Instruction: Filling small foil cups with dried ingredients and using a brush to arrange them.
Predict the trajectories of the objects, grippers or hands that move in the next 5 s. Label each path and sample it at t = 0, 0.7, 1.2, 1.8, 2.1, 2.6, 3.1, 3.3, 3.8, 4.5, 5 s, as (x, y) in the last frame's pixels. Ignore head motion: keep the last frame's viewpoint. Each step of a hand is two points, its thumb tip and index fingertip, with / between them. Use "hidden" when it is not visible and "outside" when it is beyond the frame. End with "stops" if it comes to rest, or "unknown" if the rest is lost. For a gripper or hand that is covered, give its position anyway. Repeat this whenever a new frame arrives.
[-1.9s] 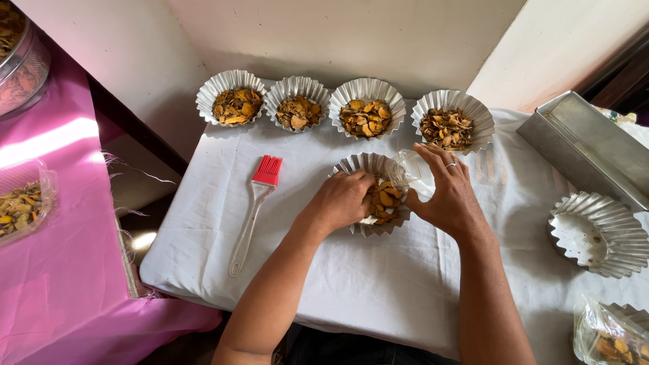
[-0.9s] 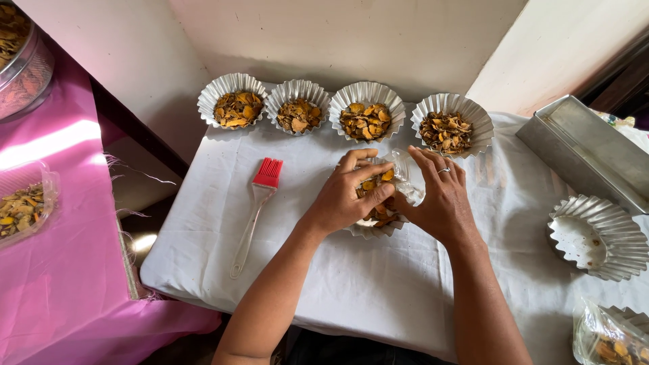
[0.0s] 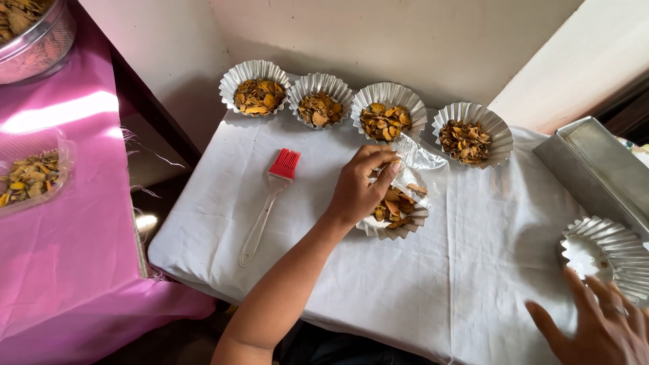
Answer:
small clear plastic bag: (414, 167) (417, 169) (421, 169) (423, 179) (428, 180) (469, 180) (440, 177) (431, 182) (421, 183) (431, 181) (444, 177)
bunch of dried orange-brown slices: (392, 205) (392, 205) (392, 205) (391, 190) (394, 193) (402, 202) (391, 197) (400, 188) (398, 200) (405, 195) (397, 214)
left hand: (396, 166)/(399, 154) (398, 167)/(401, 157) (397, 165)/(401, 155) (411, 184)/(422, 173) (417, 189)/(417, 163) (408, 205)/(402, 183) (395, 169)/(395, 173) (406, 176)/(405, 182) (413, 175)/(410, 166) (412, 175)/(415, 162) (404, 193)/(403, 180)
right hand: (529, 304)/(571, 263) (596, 354)/(592, 324) (572, 337)/(601, 303) (398, 204)/(449, 154) (409, 195)/(453, 154) (454, 195)/(497, 151) (436, 197)/(456, 154) (426, 199)/(443, 155) (417, 204)/(434, 157) (419, 196)/(447, 153) (428, 191)/(465, 153)

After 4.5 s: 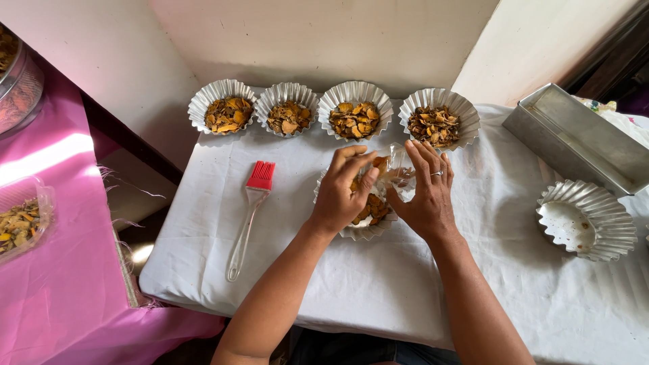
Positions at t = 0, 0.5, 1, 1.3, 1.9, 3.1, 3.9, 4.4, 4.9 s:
small clear plastic bag: (399, 172) (411, 167) (406, 166) (406, 166) (392, 174) (399, 169) (389, 172) stops
bunch of dried orange-brown slices: (372, 191) (371, 209) (376, 207) (372, 202) (370, 182) (374, 199) (364, 169) (366, 169) (380, 177)
left hand: (375, 170)/(378, 157) (374, 189)/(373, 176) (378, 216)/(372, 201) (375, 209)/(369, 198) (373, 172)/(371, 153) (374, 202)/(367, 190) (372, 162)/(364, 160) (373, 163)/(362, 160) (373, 173)/(377, 164)
right hand: (392, 188)/(407, 143) (399, 182)/(425, 140) (398, 186)/(418, 141) (399, 187)/(417, 141) (392, 192)/(399, 147) (399, 186)/(412, 141) (392, 191)/(398, 148) (390, 192)/(398, 147) (391, 191)/(390, 151)

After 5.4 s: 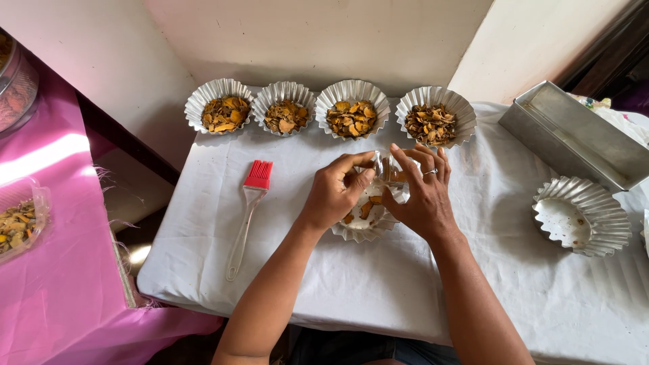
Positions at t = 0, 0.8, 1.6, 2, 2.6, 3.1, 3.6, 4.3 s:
left hand: (372, 168)/(374, 159) (389, 194)/(381, 177) (385, 189)/(380, 163) (378, 182)/(374, 162) (341, 211)/(350, 203) (358, 169)/(359, 158) (375, 172)/(380, 155) (388, 192)/(385, 170)
right hand: (388, 190)/(391, 148) (388, 192)/(401, 146) (387, 188)/(406, 142) (389, 185)/(415, 139) (388, 187)/(406, 141) (385, 191)/(400, 145) (376, 193)/(400, 147) (381, 193)/(407, 146)

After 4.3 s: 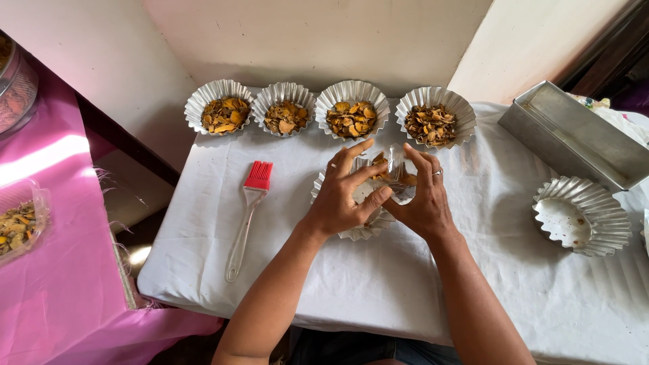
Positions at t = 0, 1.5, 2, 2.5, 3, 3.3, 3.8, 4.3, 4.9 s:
left hand: (388, 191)/(385, 169) (357, 200)/(361, 194) (372, 175)/(369, 158) (364, 169)/(367, 160) (366, 171)/(370, 166) (375, 185)/(380, 174) (343, 226)/(354, 208) (345, 210)/(353, 207) (385, 187)/(379, 173)
right hand: (382, 192)/(407, 145) (387, 186)/(417, 140) (375, 195)/(395, 151) (379, 194)/(399, 149) (377, 196)/(398, 149) (376, 197)/(396, 151) (382, 186)/(414, 142) (380, 190)/(406, 144) (373, 194)/(397, 150)

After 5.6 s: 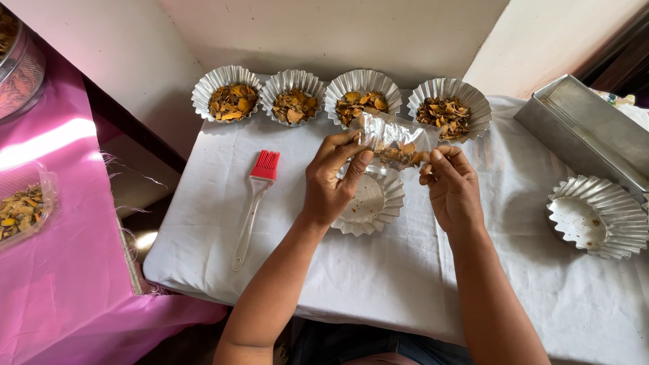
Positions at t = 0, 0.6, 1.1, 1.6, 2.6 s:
small clear plastic bag: (396, 142) (395, 150) (377, 145) (482, 182) (387, 226)
fluted metal cup: (361, 196) (361, 196) (361, 196) (361, 196) (412, 223)
bunch of dried orange-brown slices: (399, 154) (397, 153) (385, 146) (479, 180) (394, 234)
left hand: (366, 153)/(367, 142) (381, 172)/(381, 147) (373, 160)/(364, 140) (354, 159)/(344, 139) (367, 208)/(358, 212)
right hand: (436, 154)/(433, 151) (434, 158)/(426, 157) (401, 171)/(438, 132) (449, 199)/(506, 151) (407, 268)/(409, 224)

